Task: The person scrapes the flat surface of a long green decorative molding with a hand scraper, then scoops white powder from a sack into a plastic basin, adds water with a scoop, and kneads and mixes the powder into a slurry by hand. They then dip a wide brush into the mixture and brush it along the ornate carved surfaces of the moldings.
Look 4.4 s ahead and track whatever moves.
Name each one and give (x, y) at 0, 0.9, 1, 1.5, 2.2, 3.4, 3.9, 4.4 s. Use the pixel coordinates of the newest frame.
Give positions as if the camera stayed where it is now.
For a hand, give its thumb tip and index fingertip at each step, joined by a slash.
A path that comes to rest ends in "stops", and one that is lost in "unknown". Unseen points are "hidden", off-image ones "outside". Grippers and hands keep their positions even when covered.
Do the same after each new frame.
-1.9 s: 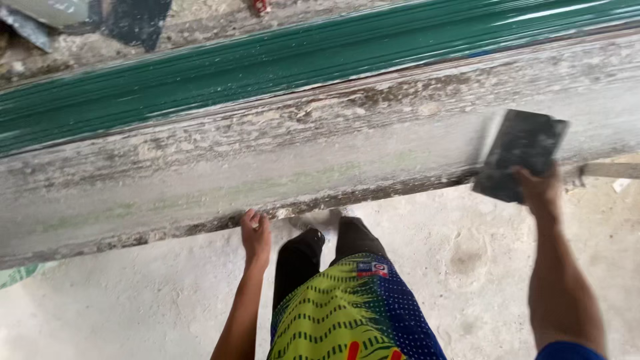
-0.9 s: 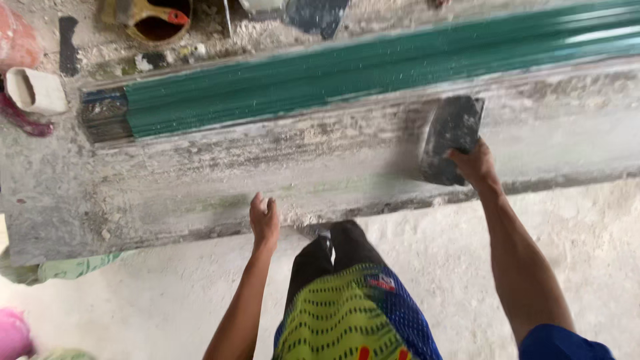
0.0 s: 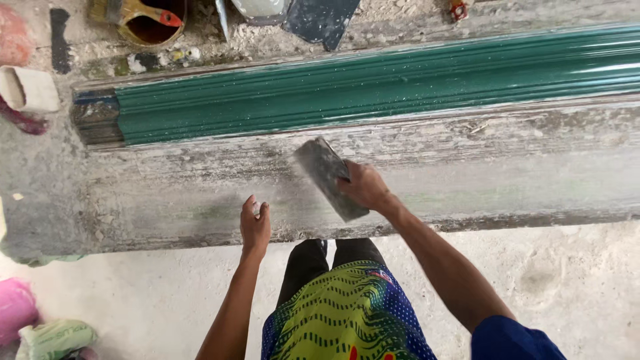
dark rectangular metal scraper: (331, 179) (366, 153) (326, 152) (357, 161) (263, 194) (149, 187) (167, 212) (183, 209)
left hand: (266, 203)/(253, 195) (258, 200)/(244, 192) (260, 199)/(247, 191) (258, 201)/(247, 192) (232, 206)/(220, 197) (151, 218)/(140, 202) (146, 230)/(136, 215) (125, 229)/(118, 214)
right hand: (352, 181)/(352, 175) (369, 156)/(369, 143) (339, 151)/(343, 141) (355, 169)/(354, 157) (271, 191)/(277, 179) (153, 189)/(157, 177) (172, 224)/(190, 211) (182, 217)/(200, 209)

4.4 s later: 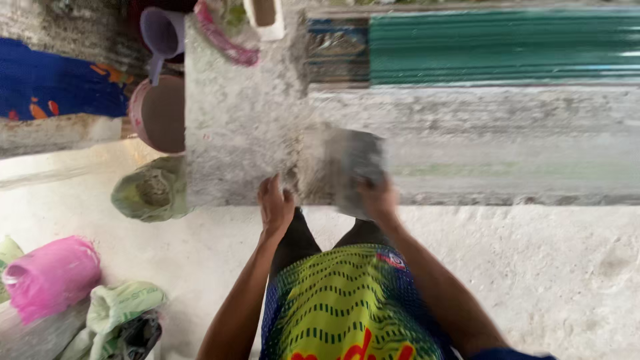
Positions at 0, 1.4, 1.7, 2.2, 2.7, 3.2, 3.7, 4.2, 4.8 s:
dark rectangular metal scraper: (356, 171) (231, 110) (307, 137) (185, 181) (376, 151) (165, 234) (475, 166) outside outside
long green ridged molding: (508, 47) (508, 47) (508, 47) (508, 47) (508, 47) (508, 47) (508, 47) outside outside
left hand: (288, 189)/(278, 172) (235, 184)/(219, 168) (223, 194)/(201, 180) (162, 170)/(173, 161) (180, 179)/(181, 174) (138, 212)/(158, 209) (236, 162)/(224, 157) (344, 75)/(319, 68) (307, 58)/(295, 80)
right hand: (360, 179)/(373, 172) (226, 117)/(208, 101) (316, 147)/(320, 138) (190, 182)/(182, 159) (375, 152)/(377, 143) (196, 245)/(184, 226) (477, 190)/(485, 182) outside outside

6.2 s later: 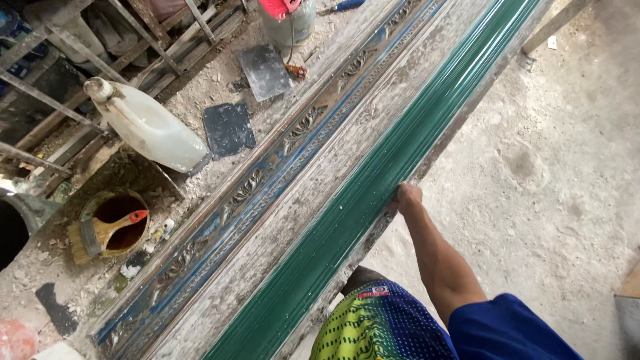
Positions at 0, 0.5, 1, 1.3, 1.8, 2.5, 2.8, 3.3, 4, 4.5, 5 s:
long green ridged molding: (372, 187) (361, 201) (332, 215) (304, 238) (369, 189) stops
wide brush with red-tipped wooden handle: (104, 232) (104, 232) (104, 232) (104, 232) (104, 232) (97, 200) (328, 172) outside (347, 173) (424, 88) (439, 97)
right hand: (398, 179)/(393, 184) (397, 193)/(404, 197) (412, 222)/(418, 228) (369, 196)/(379, 186) (176, 212)/(180, 210) (122, 174)/(122, 174) (328, 161)/(324, 155) outside (339, 188)/(339, 180) (394, 116)/(408, 109) (437, 98)/(432, 98)

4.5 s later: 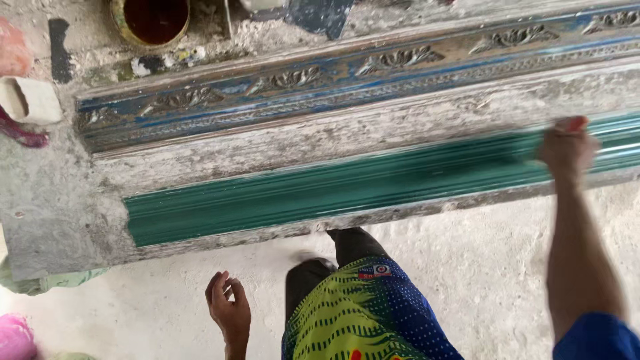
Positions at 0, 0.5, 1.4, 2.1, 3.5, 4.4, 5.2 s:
wide brush with red-tipped wooden handle: (560, 137) (561, 157) (595, 139) outside outside (351, 142) (237, 197)
left hand: (229, 271)/(221, 264) (327, 244)/(318, 237) (513, 189)/(501, 180) (624, 147)/(610, 137) (548, 200)/(535, 189) (317, 316)/(307, 311) (168, 341)/(165, 335)
right hand: (497, 138)/(518, 143) (557, 156)/(552, 152) (610, 139)/(597, 125) outside outside (339, 144)/(340, 139) (237, 193)/(236, 181)

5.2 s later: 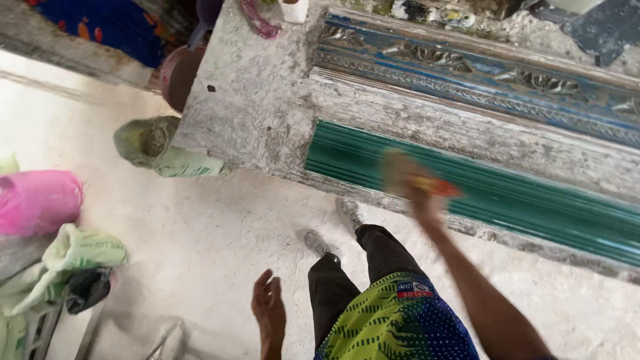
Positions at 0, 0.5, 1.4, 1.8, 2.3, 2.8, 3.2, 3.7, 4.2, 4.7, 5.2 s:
long green ridged molding: (480, 196) (480, 196) (480, 196) (473, 216) (496, 224) (519, 245) (511, 232) (500, 228) (514, 230) (504, 235) (577, 256)
wide brush with red-tipped wooden handle: (415, 180) (298, 156) (568, 134) outside outside stops
left hand: (267, 280)/(261, 272) (259, 250)/(256, 241) (283, 206)/(277, 196) (295, 177)/(284, 171) (295, 173)/(288, 174) (298, 166)/(286, 180) (306, 156)/(296, 169) (311, 156)/(303, 167) (307, 158)/(300, 166) (290, 164)/(284, 169) (305, 105)/(288, 91)
right hand: (419, 177)/(419, 164) (298, 148)/(295, 143) (568, 132)/(571, 128) outside (455, 64)/(446, 68) (509, 252)/(500, 257) (505, 249)/(481, 254) (499, 253)/(482, 250) (527, 258)/(505, 261) (513, 256)/(498, 256) (552, 207)/(538, 207)

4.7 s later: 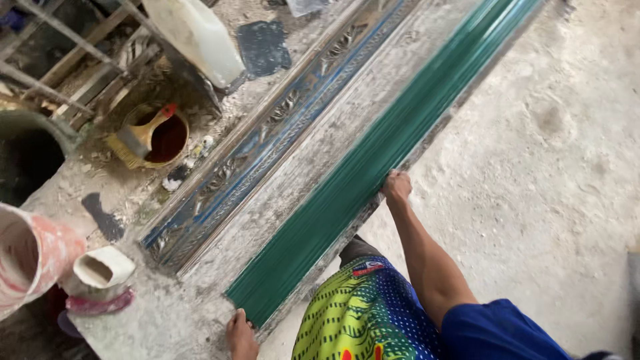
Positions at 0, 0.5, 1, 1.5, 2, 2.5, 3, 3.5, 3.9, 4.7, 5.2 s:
long green ridged molding: (375, 160) (406, 123) stops
ornate blue and brown carved molding: (285, 125) (285, 125) (309, 114) (282, 105) (316, 118) (315, 116) (318, 103) (279, 127) stops
plaster-coated orange plastic basin: (32, 256) (32, 256) (32, 256) (32, 256) (32, 256) (32, 256) (32, 256) (32, 256) outside outside outside
left hand: (240, 306)/(243, 313) (193, 273)/(174, 281) (139, 258)/(155, 272) (110, 235)/(117, 258) (127, 240)/(141, 255) (148, 250)/(163, 264) (153, 253)/(163, 271) (157, 264)/(162, 275) (23, 279)/(38, 293) outside outside
right hand: (391, 164)/(388, 173) (361, 125)/(359, 132) (359, 71)/(351, 81) (302, 19)/(306, 26) (354, 88)/(352, 107) (348, 94)/(343, 108) (350, 112)/(355, 114) (292, 122)/(299, 131) (285, 180)/(292, 186) (164, 347)/(154, 345) outside

